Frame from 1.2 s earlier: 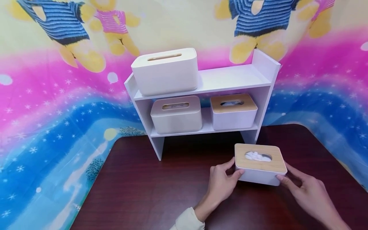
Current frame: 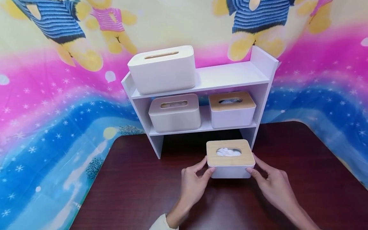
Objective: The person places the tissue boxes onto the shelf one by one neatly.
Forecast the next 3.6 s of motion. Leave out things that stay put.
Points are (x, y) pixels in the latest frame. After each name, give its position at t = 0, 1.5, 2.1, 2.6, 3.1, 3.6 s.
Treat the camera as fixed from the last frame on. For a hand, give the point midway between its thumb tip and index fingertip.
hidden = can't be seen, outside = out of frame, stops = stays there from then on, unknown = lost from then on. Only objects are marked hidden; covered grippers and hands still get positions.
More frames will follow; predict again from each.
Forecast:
white tissue box with wooden lid: (230, 158) (229, 128) (234, 108) (238, 90) (235, 70) (235, 60)
left hand: (214, 161) (207, 131) (207, 107) (207, 88) (208, 66) (213, 59)
right hand: (251, 160) (256, 128) (264, 105) (270, 83) (265, 58) (265, 46)

